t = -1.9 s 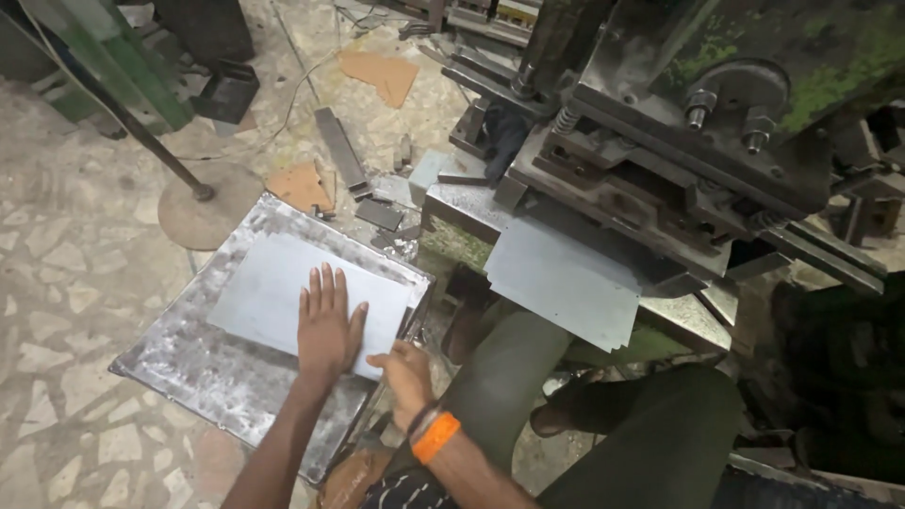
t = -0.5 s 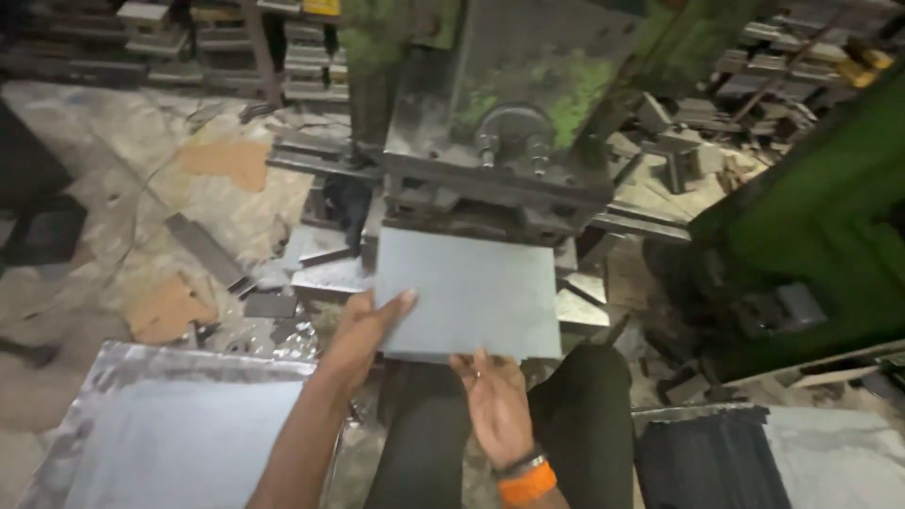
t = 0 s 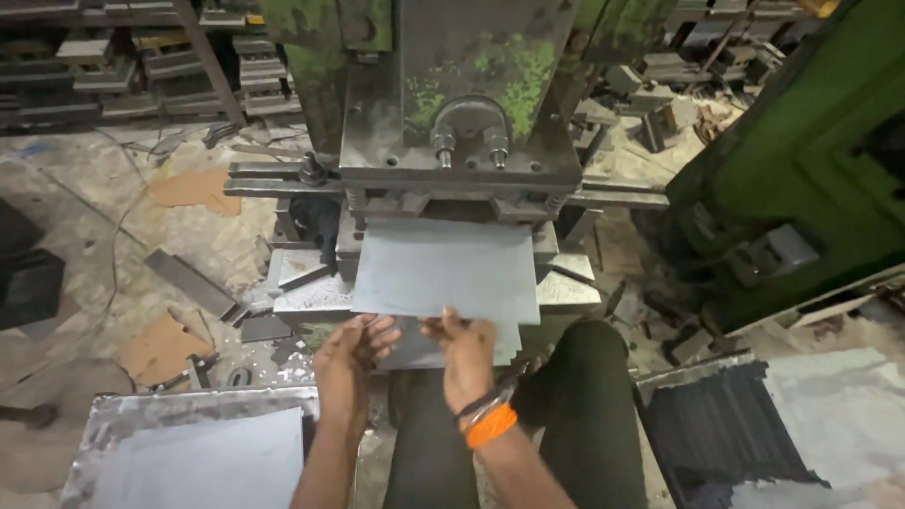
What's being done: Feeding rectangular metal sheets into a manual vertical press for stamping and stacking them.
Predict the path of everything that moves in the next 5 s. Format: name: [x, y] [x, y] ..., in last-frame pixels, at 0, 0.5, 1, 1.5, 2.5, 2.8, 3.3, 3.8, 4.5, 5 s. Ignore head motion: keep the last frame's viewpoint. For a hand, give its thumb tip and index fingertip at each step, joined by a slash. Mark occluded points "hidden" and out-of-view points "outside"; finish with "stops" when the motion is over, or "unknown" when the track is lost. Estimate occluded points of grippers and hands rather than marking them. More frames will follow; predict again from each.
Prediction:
grey rectangular metal sheet: [447, 271] [457, 212] [451, 208] [449, 211] [451, 215] [453, 282] [441, 329] stops
grey rectangular metal sheet: [202, 469] [202, 469] [202, 469] [202, 469] [202, 469] [202, 469] [202, 469] [228, 491] [423, 313] [455, 223]
left hand: [355, 324]/[371, 317] [457, 377]/[467, 370] [450, 373]/[460, 364] [452, 382]/[462, 369] [437, 384]/[446, 377] [294, 415]/[298, 403] [33, 445]/[21, 434] [275, 465]/[233, 448] [340, 361]/[350, 351] [392, 320]/[406, 310]
right hand: [448, 310]/[447, 318] [446, 212]/[438, 224] [453, 211]/[449, 226] [453, 225]/[444, 235] [461, 223]/[455, 220] [455, 336]/[450, 338] [406, 405]/[401, 423] [325, 495]/[317, 495] [444, 387]/[441, 361] [455, 229]/[448, 237]

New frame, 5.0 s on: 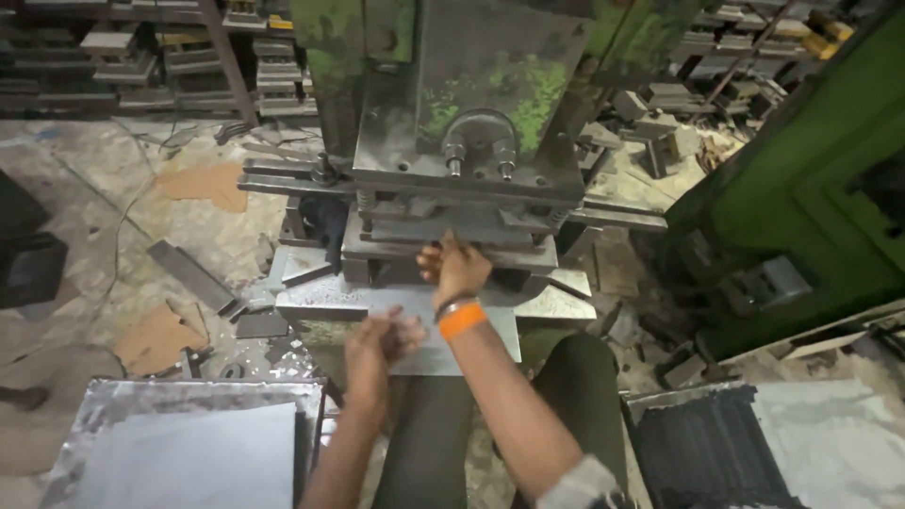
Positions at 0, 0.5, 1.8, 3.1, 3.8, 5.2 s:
grey rectangular metal sheet: [452, 229] [463, 213] [468, 213] [491, 330] stops
grey rectangular metal sheet: [191, 464] [191, 464] [191, 464] [191, 464] [234, 461] [300, 367]
left hand: [386, 318]/[400, 310] [458, 379]/[465, 368] [443, 336]/[450, 330] [178, 395]/[128, 383] [138, 474]/[130, 475] [205, 386]/[199, 386]
right hand: [452, 234]/[445, 243] [463, 224]/[456, 229] [460, 231]/[455, 238] [310, 456]/[322, 433] [298, 467]/[298, 460] [377, 424]/[370, 388]

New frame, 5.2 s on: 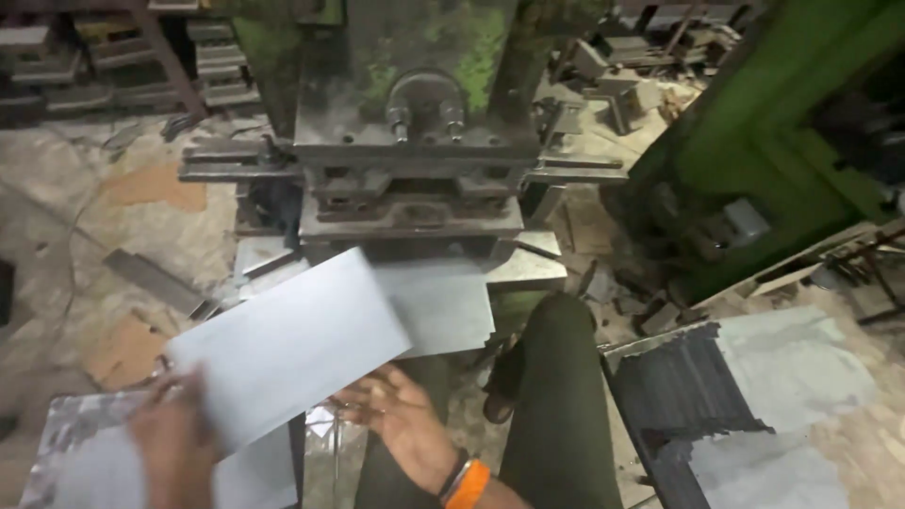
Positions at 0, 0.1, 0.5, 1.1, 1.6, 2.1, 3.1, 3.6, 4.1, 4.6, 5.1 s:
grey rectangular metal sheet: [290, 349] [361, 312] [430, 240] [424, 193] [435, 189] [434, 186] [439, 211] [411, 326] stops
grey rectangular metal sheet: [226, 474] [226, 474] [226, 474] [226, 474] [226, 474] [226, 474] [226, 474] [226, 474] outside [405, 272] [433, 196]
left hand: [194, 377]/[187, 377] [277, 328]/[256, 323] [321, 256]/[340, 255] [372, 313]/[387, 304] [364, 319]/[371, 309] [368, 314]/[376, 309] [300, 323]/[306, 316] [20, 422]/outside [182, 468]/[130, 473] [362, 301]/[361, 283] [348, 302]/[363, 296]
right hand: [372, 397]/[362, 363] [405, 380]/[411, 360] [442, 262]/[452, 275] [425, 201]/[420, 195] [435, 192]/[432, 202] [434, 200]/[429, 213] [445, 224]/[441, 227] [389, 403]/[401, 424] [309, 459]/[301, 441] [447, 333]/[442, 320] [435, 214]/[429, 211]

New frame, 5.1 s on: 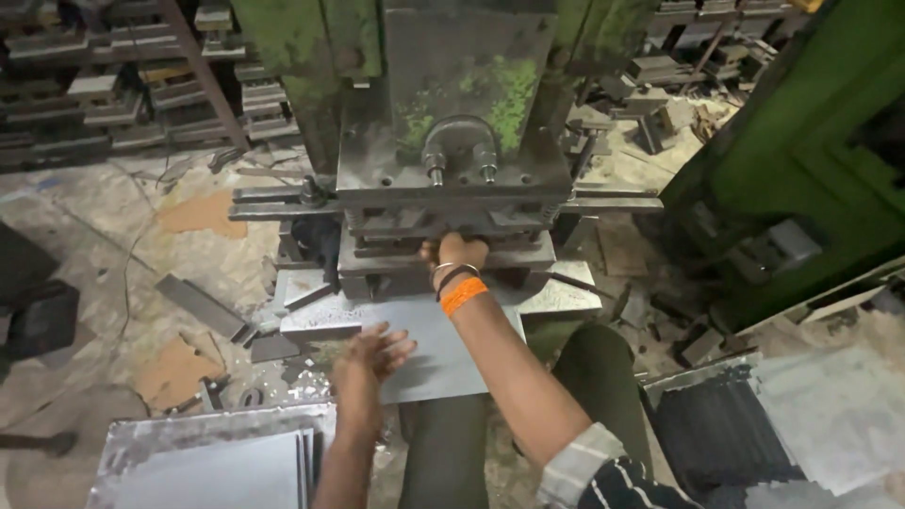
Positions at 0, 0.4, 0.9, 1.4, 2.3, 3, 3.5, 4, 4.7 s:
grey rectangular metal sheet: [452, 226] [452, 221] [457, 221] [448, 225] [441, 299] [430, 361] stops
grey rectangular metal sheet: [209, 478] [209, 478] [209, 478] [209, 478] [209, 478] [209, 478] [209, 478] [209, 478] outside
left hand: [372, 331]/[385, 324] [390, 337]/[399, 331] [387, 341]/[396, 336] [375, 338]/[383, 333] [263, 367]/[269, 365] [279, 468]/[230, 471] [251, 502]/outside [261, 503]/[200, 506] outside
right hand: [454, 241]/[449, 238] [456, 229]/[454, 240] [461, 234]/[453, 248] [449, 242]/[446, 252] [458, 346]/[453, 366] outside outside outside [334, 499]/[340, 470]

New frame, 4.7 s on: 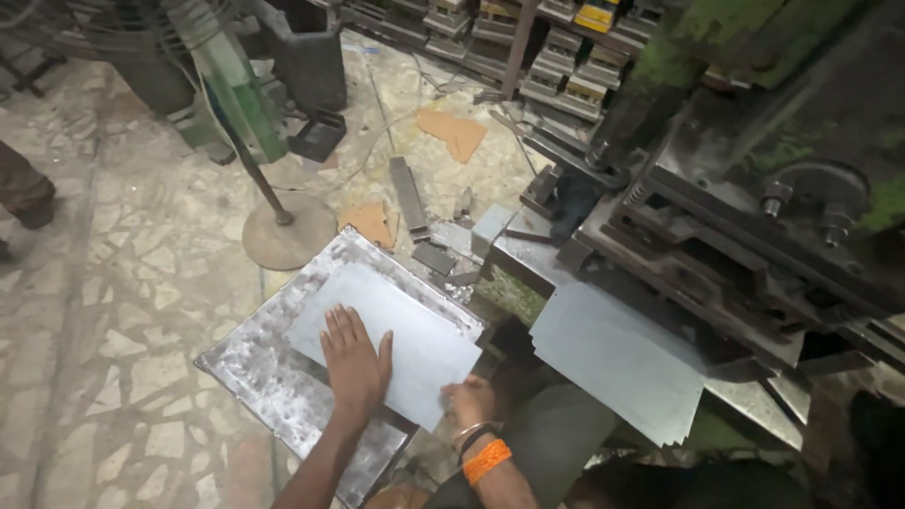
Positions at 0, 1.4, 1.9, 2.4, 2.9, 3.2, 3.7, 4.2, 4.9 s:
grey rectangular metal sheet: [396, 351] [718, 320] [716, 266] [756, 264] [767, 265] [765, 265] [738, 275] [684, 326] [731, 358]
grey rectangular metal sheet: hidden [391, 328] [391, 328] [391, 328] [391, 328] [391, 328] [391, 328] [391, 328] [410, 357]
left hand: [389, 335]/[347, 310] [638, 278]/[635, 281] [596, 322]/[604, 326] [596, 331]/[605, 332] [587, 332]/[593, 330] [583, 327]/[593, 329] [577, 320]/[580, 319] [426, 248]/[436, 244] [390, 326]/[360, 306]
right hand: [450, 392]/[464, 377] [689, 358]/[689, 367] [695, 286]/[687, 278] [718, 279]/[695, 286] [717, 279]/[694, 288] [712, 278]/[686, 290] [696, 288]/[681, 295] [639, 378]/[616, 386] [449, 399]/[451, 388]

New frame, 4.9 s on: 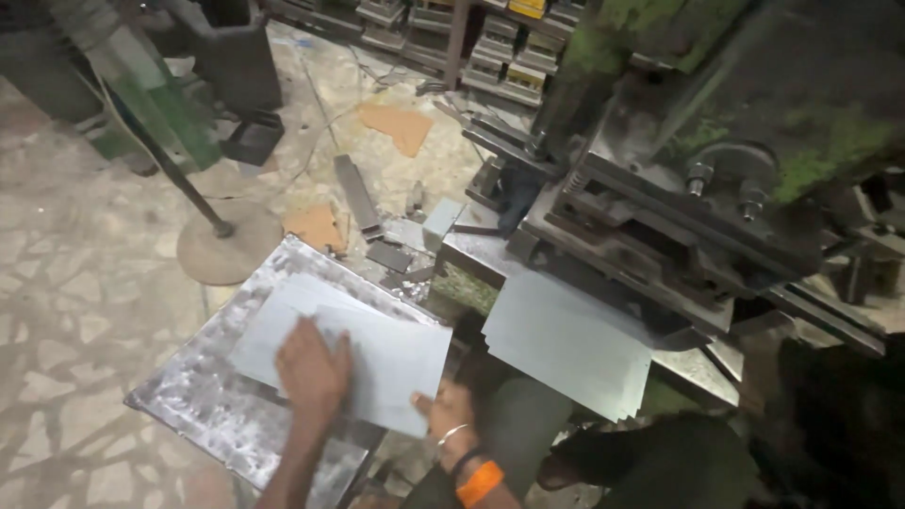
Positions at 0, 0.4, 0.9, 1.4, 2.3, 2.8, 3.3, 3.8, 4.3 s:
grey rectangular metal sheet: [371, 365] [557, 294] [644, 254] [644, 235] [654, 238] [637, 241] [630, 288] [586, 337] [586, 337]
grey rectangular metal sheet: [276, 318] [276, 318] [276, 318] [276, 318] [276, 318] [276, 318] [276, 318] [276, 318] [470, 317]
left hand: [345, 336]/[310, 320] [477, 299]/[476, 283] [552, 254]/[563, 258] [559, 288]/[569, 290] [554, 291]/[559, 291] [553, 306]/[559, 307] [496, 272]/[498, 271] [342, 307]/[297, 285] [375, 317]/[374, 325]
right hand: [416, 401]/[417, 390] [598, 371]/[598, 395] [647, 260]/[630, 271] [649, 247]/[642, 245] [657, 247]/[641, 256] [641, 246]/[633, 251] [622, 327]/[610, 337] [442, 398]/[445, 378] [508, 368]/[510, 348]

